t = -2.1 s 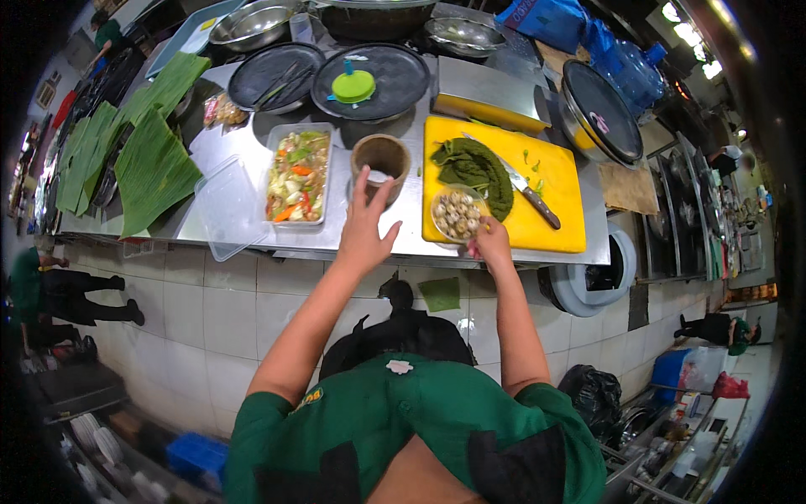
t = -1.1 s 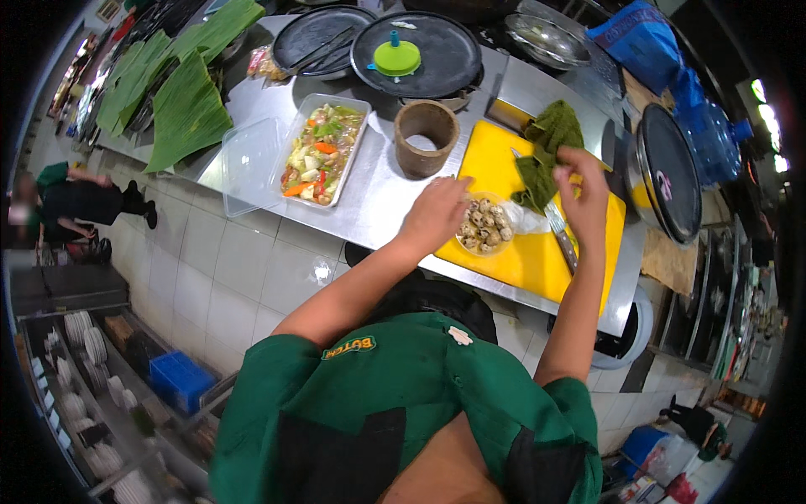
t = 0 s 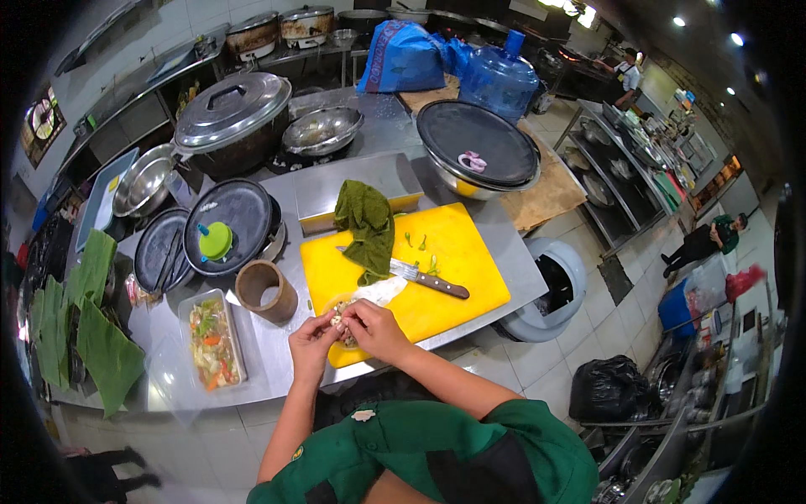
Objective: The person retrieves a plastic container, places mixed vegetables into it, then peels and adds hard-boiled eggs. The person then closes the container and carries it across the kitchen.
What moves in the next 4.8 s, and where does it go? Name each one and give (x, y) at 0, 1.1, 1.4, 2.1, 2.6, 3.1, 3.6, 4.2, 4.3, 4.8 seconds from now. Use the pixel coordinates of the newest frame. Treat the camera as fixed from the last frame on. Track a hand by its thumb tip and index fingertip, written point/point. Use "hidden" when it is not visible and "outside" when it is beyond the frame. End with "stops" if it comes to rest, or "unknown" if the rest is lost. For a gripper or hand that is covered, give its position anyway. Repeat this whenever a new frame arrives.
quail egg: (338, 321) (353, 308) (352, 305) (352, 314) (350, 316) (346, 314) (347, 314) (348, 318) (345, 323) hidden
left hand: (339, 326)/(334, 313) (351, 320)/(349, 309) (356, 308)/(351, 303) (353, 320)/(349, 313) (349, 321)/(348, 317) (341, 323)/(338, 321) (341, 319)/(341, 304) (337, 317)/(341, 316) (336, 318)/(341, 316) (351, 309)/(355, 310)
right hand: (348, 320)/(348, 316) (359, 317)/(360, 312) (354, 313)/(359, 305) (361, 319)/(359, 316) (358, 322)/(355, 317) (357, 317)/(355, 314) (353, 305)/(350, 304) (356, 318)/(351, 306) (353, 320)/(347, 307) (351, 315)/(351, 299)

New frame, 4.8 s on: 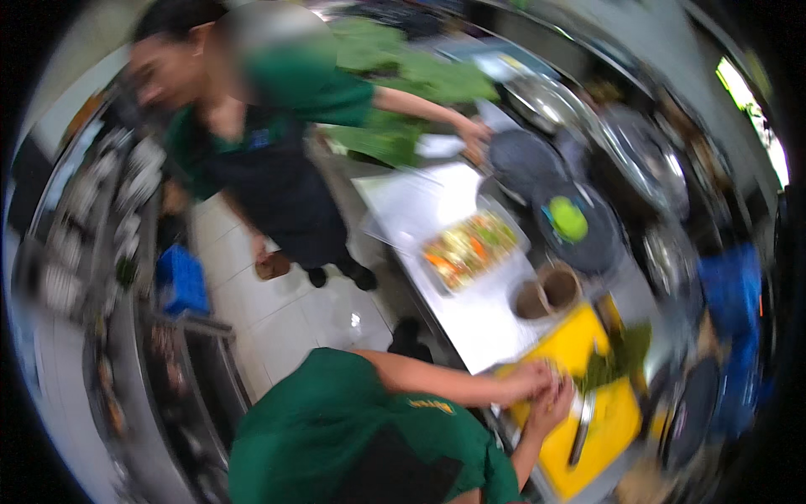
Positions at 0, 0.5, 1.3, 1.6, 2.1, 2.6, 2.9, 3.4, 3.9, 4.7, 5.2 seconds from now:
quail egg: hidden hidden (548, 381) (551, 379) (514, 340) (500, 248) stops
left hand: (554, 380)/(553, 383) (558, 380)/(551, 385) (549, 382)/(556, 380) (551, 377)/(561, 375) (527, 328)/(539, 322) (492, 214)/(496, 199) (505, 295)/(513, 288) (542, 389)/(560, 380) (545, 386)/(559, 379) stops
right hand: (553, 384)/(563, 376) (557, 381)/(563, 373) (561, 389)/(565, 383) (568, 387)/(566, 379) (557, 385)/(559, 383) (556, 373)/(559, 376) (555, 428)/(559, 430) (553, 393)/(556, 388) (558, 394)/(559, 396) stops

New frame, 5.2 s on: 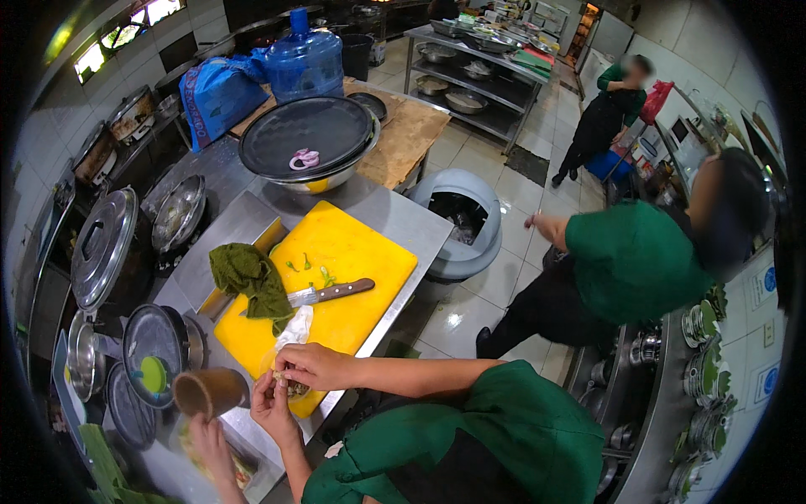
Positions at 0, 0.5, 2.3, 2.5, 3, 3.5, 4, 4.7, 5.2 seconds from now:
quail egg: (278, 374) (275, 374) (276, 379) (277, 378) (273, 378) (274, 376) (270, 381) (253, 420) (222, 483)
left hand: (282, 383)/(272, 373) (275, 381)/(268, 375) (276, 386)/(260, 370) (279, 387)/(266, 371) (271, 385)/(258, 373) (272, 385)/(266, 373) (262, 390)/(267, 382) (250, 426)/(242, 418) (218, 477)/(204, 475)
right hand: (286, 375)/(286, 369) (287, 377)/(282, 371) (271, 374)/(268, 369) (271, 370)/(272, 366) (271, 375)/(269, 372) (270, 367)/(271, 369) (271, 376)/(265, 369) (284, 368)/(283, 366) (290, 363)/(282, 362)

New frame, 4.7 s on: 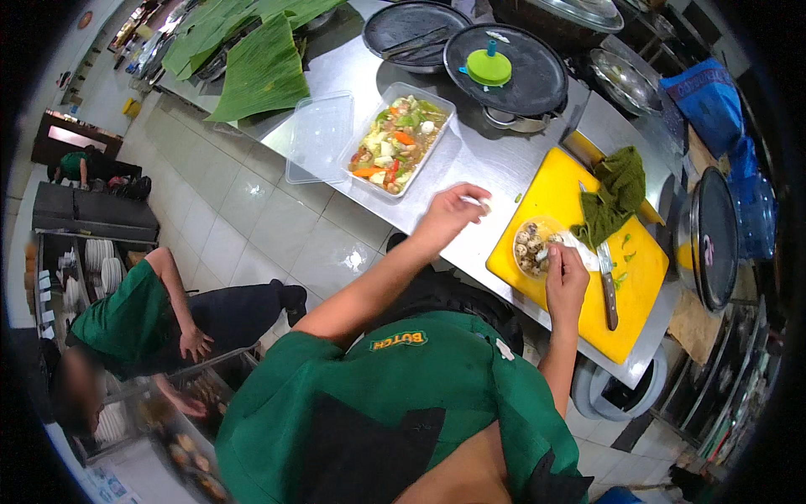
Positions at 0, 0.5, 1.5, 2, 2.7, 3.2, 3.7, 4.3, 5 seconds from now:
quail egg: (482, 207) (365, 151) (353, 167) stops
quail egg: hidden hidden hidden (512, 218) (528, 225) (533, 231) (547, 240) (540, 233) (542, 233)
left hand: (480, 207)/(485, 195) (378, 149)/(374, 131) (507, 240)/(511, 226) (514, 230)/(521, 209) (526, 238)/(528, 217) (533, 240)/(534, 228) (540, 240)/(543, 232) stops
right hand: (554, 251)/(553, 248) (556, 257)/(557, 247) (541, 228)/(550, 225) (517, 221)/(517, 219) (537, 227)/(537, 229) (543, 236)/(544, 234) (563, 244)/(559, 241) (548, 243)/(547, 237) (554, 234)/(550, 238)

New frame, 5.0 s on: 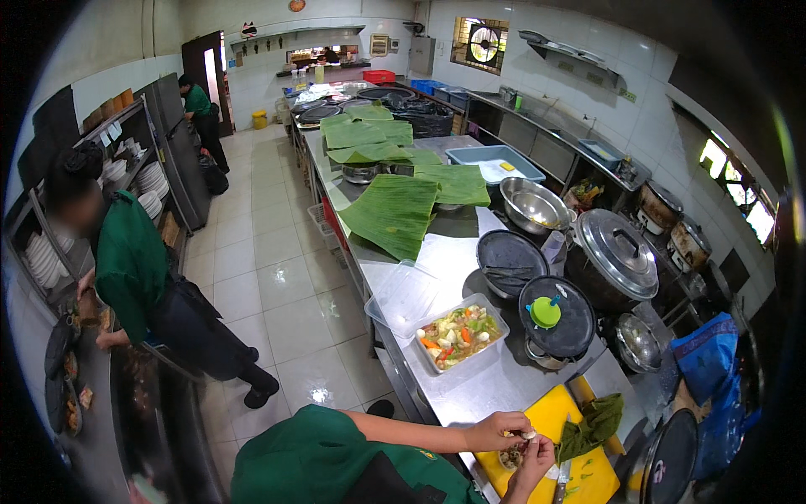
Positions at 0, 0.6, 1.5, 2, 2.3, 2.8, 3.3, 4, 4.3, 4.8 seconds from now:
quail egg: (529, 435) (527, 435) (532, 437) (527, 447) (526, 450) (532, 450) (540, 448) (536, 446) (533, 453) (530, 450)
left hand: (521, 440)/(527, 433) (520, 442)/(525, 433) (525, 436)/(532, 431) (525, 451)/(538, 441) (522, 453)/(540, 440) (532, 451)/(531, 448) (537, 450)/(540, 446) (535, 452)/(537, 446) (531, 457)/(532, 454) (530, 456)/(532, 455)
right hand: (536, 438)/(532, 441) (536, 439)/(532, 439) (535, 453)/(533, 455) (535, 451)/(535, 447) (534, 452)/(534, 449) (537, 454)/(536, 450) (542, 453)/(539, 451) (540, 455)/(540, 454) (536, 458)/(534, 461) (532, 459)/(531, 460)

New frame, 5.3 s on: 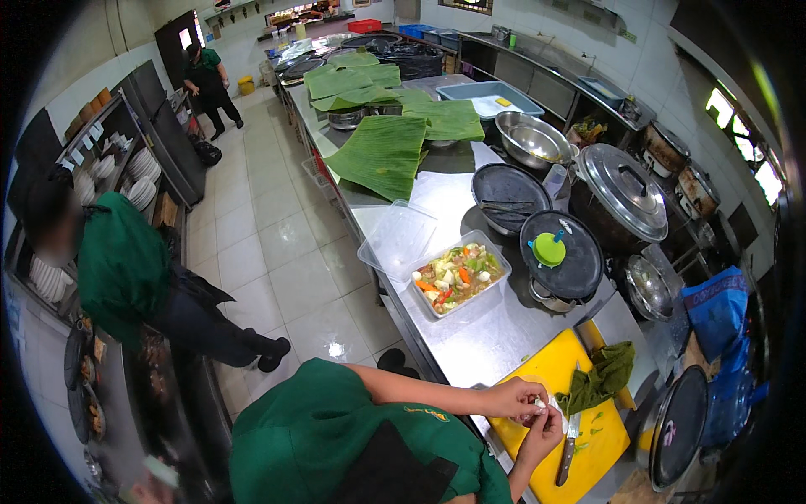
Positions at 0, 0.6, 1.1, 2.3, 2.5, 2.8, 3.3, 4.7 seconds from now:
left hand: (541, 409)/(548, 406) (545, 409)/(547, 404) (542, 411)/(544, 408) (542, 410)/(547, 402) (543, 410)/(547, 401) (539, 403)/(543, 394) (533, 405)/(540, 392) (528, 398)/(538, 385)

